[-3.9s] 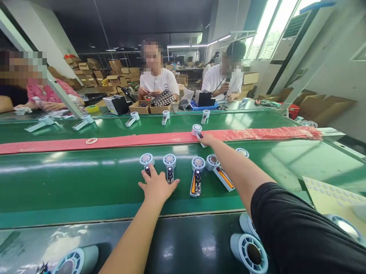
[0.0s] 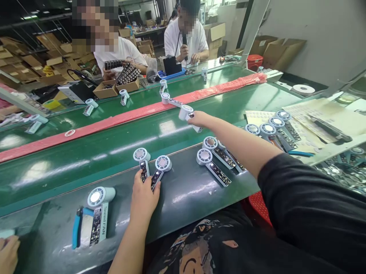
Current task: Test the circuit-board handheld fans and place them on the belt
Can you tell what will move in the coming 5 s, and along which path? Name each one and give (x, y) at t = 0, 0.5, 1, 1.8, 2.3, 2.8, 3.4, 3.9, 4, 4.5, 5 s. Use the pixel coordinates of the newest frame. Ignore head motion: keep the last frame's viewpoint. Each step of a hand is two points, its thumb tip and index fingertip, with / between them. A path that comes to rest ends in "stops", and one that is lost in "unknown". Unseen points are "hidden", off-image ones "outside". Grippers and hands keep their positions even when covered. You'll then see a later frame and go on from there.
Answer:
light blue handheld fan: (143, 161) (143, 161) (143, 162) (150, 170) (151, 178) (144, 155) (147, 156) (148, 155) (148, 155) (152, 155) (151, 155)
light blue handheld fan: (161, 169) (158, 167) (159, 167) (164, 175) (169, 180) (162, 152) (164, 151) stops
light blue fan with orange battery: (188, 116) (188, 181) (190, 182) (199, 170) stops
left hand: (156, 181)/(153, 178) (156, 179)/(152, 178) (156, 180)/(150, 177) (167, 194)/(159, 185) (162, 187)/(160, 183) (150, 164)/(150, 158) (154, 165)/(153, 159) (154, 165)/(156, 158) (153, 165)/(156, 158) (155, 165)/(156, 158) (156, 166)/(156, 158)
right hand: (190, 127)/(189, 125) (196, 193)/(192, 179) (202, 192)/(194, 177) (182, 196)/(177, 189) (168, 188)/(170, 180) (161, 158)/(161, 156) (161, 162)/(161, 152) (163, 162)/(162, 151) stops

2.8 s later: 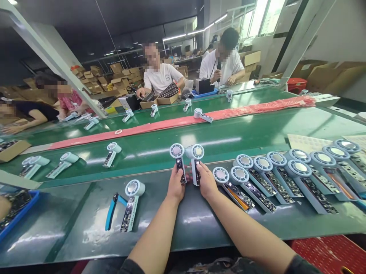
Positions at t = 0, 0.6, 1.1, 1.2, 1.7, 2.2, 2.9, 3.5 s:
right hand: (196, 164)/(193, 163) (194, 168)/(193, 159) (196, 169)/(194, 158) (196, 169)/(194, 158) (196, 168)/(195, 158) stops

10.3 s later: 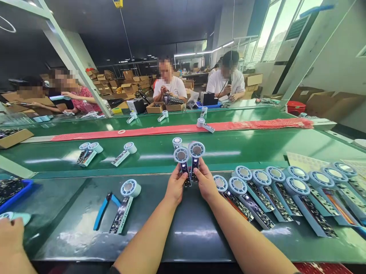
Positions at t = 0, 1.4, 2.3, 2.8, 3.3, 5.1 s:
light blue handheld fan: (183, 162) (184, 160) (216, 141) (223, 159) (225, 159) (216, 116)
light blue handheld fan: (196, 157) (198, 158) (227, 153) (244, 160) (234, 157) (224, 116)
light blue handheld fan: (126, 152) (126, 152) (126, 152) (126, 152) (126, 152) (167, 153)
left hand: (189, 172)/(184, 161) (189, 172)/(184, 162) (223, 173)/(211, 157) (224, 178)/(210, 170) unknown
right hand: (194, 168)/(196, 155) (195, 170)/(198, 158) (240, 166)/(218, 163) (234, 177)/(233, 162) (227, 188)/(224, 167) unknown

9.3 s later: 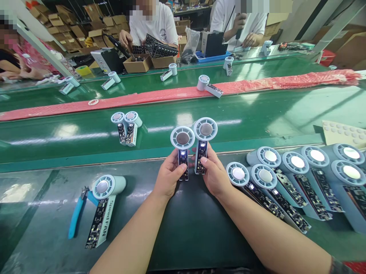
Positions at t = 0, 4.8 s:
light blue handheld fan: (182, 148) (113, 253)
left hand: (188, 163)/(185, 150) outside/(134, 241)

